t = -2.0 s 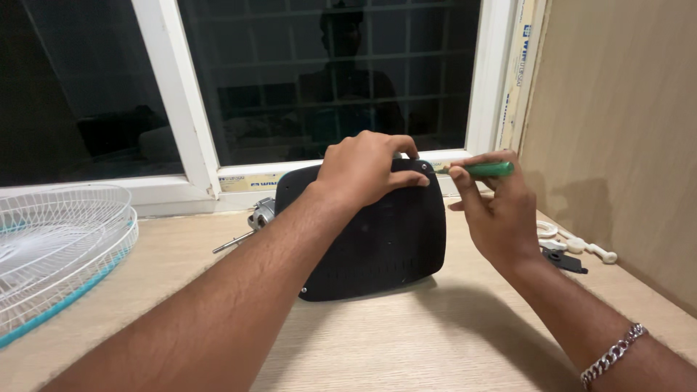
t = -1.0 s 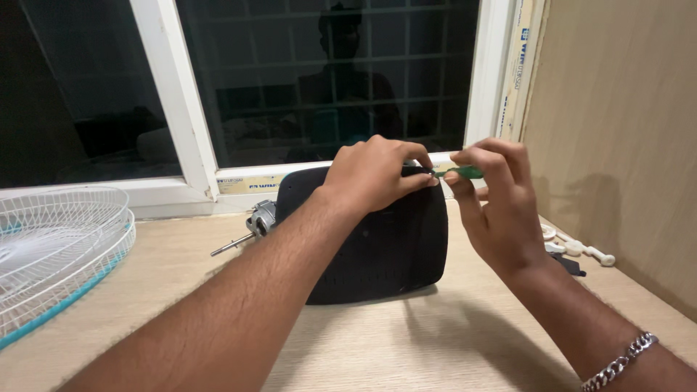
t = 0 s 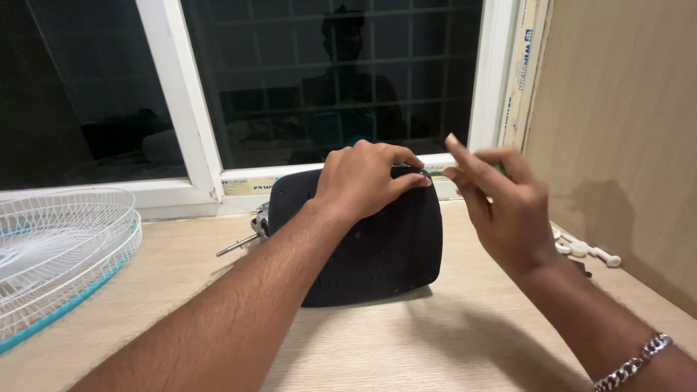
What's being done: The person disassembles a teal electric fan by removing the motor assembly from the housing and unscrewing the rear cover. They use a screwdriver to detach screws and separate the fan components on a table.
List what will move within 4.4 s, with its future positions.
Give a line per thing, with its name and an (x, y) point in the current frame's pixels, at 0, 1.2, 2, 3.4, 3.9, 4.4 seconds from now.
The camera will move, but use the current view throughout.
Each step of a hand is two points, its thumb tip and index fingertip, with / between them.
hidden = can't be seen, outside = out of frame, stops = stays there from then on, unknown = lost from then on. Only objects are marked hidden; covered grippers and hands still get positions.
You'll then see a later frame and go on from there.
green screwdriver: (455, 171) (442, 175) (446, 171) (451, 182) (435, 194) (440, 204)
small silver screw: (425, 172) (420, 171) (422, 170) (410, 172) stops
left hand: (428, 187)/(413, 170) (424, 185)/(414, 161) (419, 183)/(409, 167) (410, 198)/(404, 169) stops
right hand: (448, 174)/(447, 136) (432, 185)/(434, 149) (439, 181)/(440, 140) (449, 196)/(459, 191) (440, 187)/(411, 197) (432, 187)/(432, 197)

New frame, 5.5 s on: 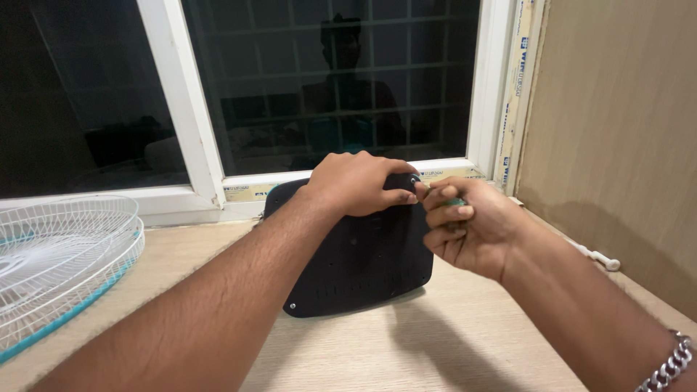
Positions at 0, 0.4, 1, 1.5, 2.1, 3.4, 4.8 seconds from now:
green screwdriver: (446, 198) (443, 183) (437, 175) (435, 165) (431, 150) (427, 174) (427, 178)
left hand: (414, 203)/(407, 173) (415, 194)/(407, 172) (417, 199)/(411, 174) (415, 186)/(411, 175) (407, 180)/(402, 169) (417, 190)/(410, 176) (415, 188)/(411, 175)
right hand: (431, 186)/(422, 186) (435, 179)/(416, 187) (448, 180)/(436, 180) (431, 177)/(436, 188) (416, 163)/(426, 142) (432, 182)/(434, 165) (426, 186)/(422, 166)

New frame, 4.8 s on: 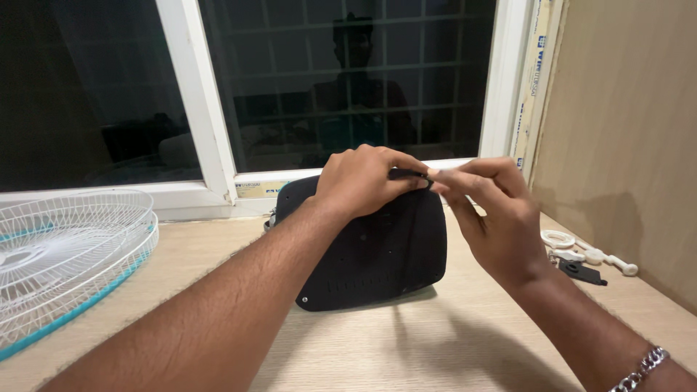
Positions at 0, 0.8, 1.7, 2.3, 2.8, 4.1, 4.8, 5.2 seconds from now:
green screwdriver: (438, 180) (438, 176) (447, 175) (461, 164) (410, 199) (273, 317) (328, 258) (391, 205)
small silver screw: hidden (426, 177) (427, 178) (443, 176) (382, 201) (255, 329) (264, 327) (264, 327)
left hand: (425, 190)/(421, 177) (427, 190)/(420, 171) (425, 192)/(420, 178) (441, 186)/(428, 175) (384, 201)/(386, 191) (252, 343)/(261, 322) (272, 268)/(268, 253) (320, 242)/(319, 263)
right hand: (436, 188)/(433, 168) (440, 185)/(439, 166) (442, 187)/(449, 152) (454, 170)/(447, 159) (392, 193)/(381, 209) (267, 333)/(268, 320) (311, 236)/(301, 252) (391, 198)/(377, 207)

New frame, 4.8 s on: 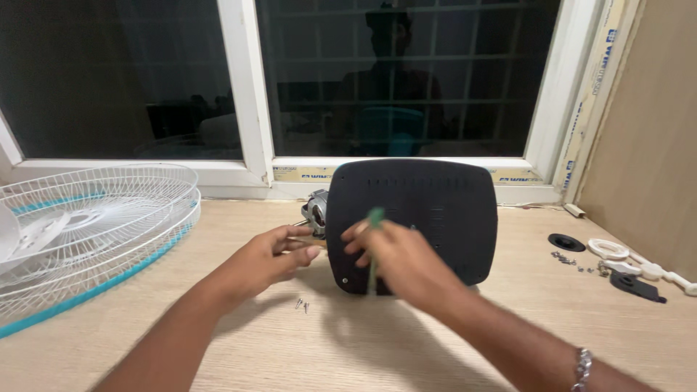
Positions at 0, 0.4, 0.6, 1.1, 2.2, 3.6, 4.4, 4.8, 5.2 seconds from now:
black fan base with vented cover: (413, 226) (416, 225) (430, 219) (404, 174) (410, 175) (416, 178) (403, 173) (404, 174) (409, 175)
green screwdriver: (374, 245) (443, 197) (457, 197) (449, 217) (443, 217) (419, 224) stops
left hand: (316, 250)/(310, 236) (365, 228)/(360, 249) (382, 223)/(383, 248) (375, 207)/(389, 215) (387, 212)/(391, 214) (392, 220)/(397, 222) (380, 212)/(381, 215) (382, 212)/(381, 214) (386, 211)/(389, 215)
right hand: (359, 221)/(346, 237) (444, 190)/(427, 198) (463, 187)/(442, 193) (446, 212)/(441, 211) (434, 224)/(425, 202) (422, 231)/(411, 195) (422, 226)/(416, 200) (420, 225)/(416, 198) (427, 226)/(412, 203)

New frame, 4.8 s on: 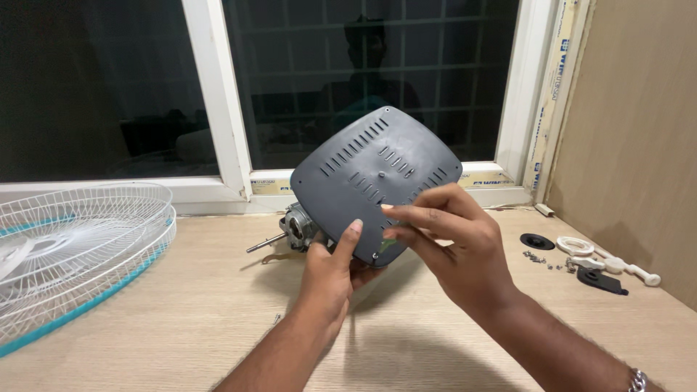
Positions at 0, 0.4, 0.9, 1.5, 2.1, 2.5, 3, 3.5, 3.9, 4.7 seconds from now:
black fan base with vented cover: (377, 183) (381, 185) (375, 183) (375, 183) (376, 184) (379, 186) (383, 187) (390, 187) (394, 187) (372, 180)
green screwdriver: (390, 241) (390, 238) (394, 236) (397, 241) (397, 233) (425, 232) (412, 245) (405, 252) (411, 250) (417, 219)
left hand: (355, 222)/(356, 224) (359, 221)/(364, 224) (353, 220)/(354, 229) (354, 220)/(357, 227) (355, 223)/(353, 231) (358, 224)/(360, 229) (365, 226)/(370, 229) (368, 227)/(365, 224) (369, 227)/(365, 227) (369, 233)/(358, 223)
right hand: (390, 235)/(385, 208) (397, 236)/(380, 213) (403, 235)/(388, 206) (383, 253)/(375, 218) (394, 245)/(393, 201) (391, 234)/(412, 244) (379, 258)/(401, 265) (389, 272)/(405, 265) (388, 270)/(399, 261) (414, 216)/(406, 196)

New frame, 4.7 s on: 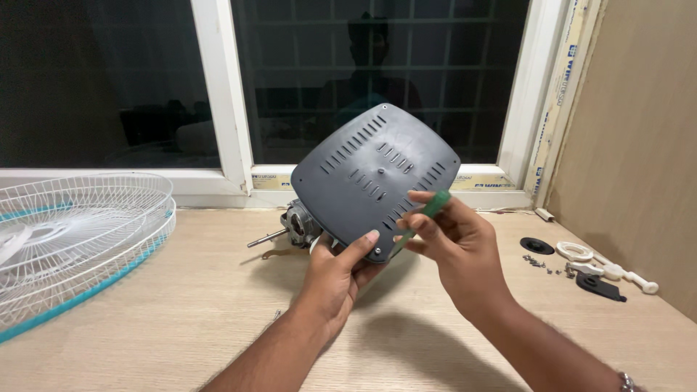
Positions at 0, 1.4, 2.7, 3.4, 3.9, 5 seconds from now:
green screwdriver: (420, 221) (405, 228) (405, 237) (410, 227) (406, 231) (401, 236)
right hand: (418, 218)/(410, 198) (394, 237)/(396, 221) (391, 244)/(387, 214) (417, 227)/(412, 189) (407, 233)/(408, 199) (407, 244)/(401, 210)

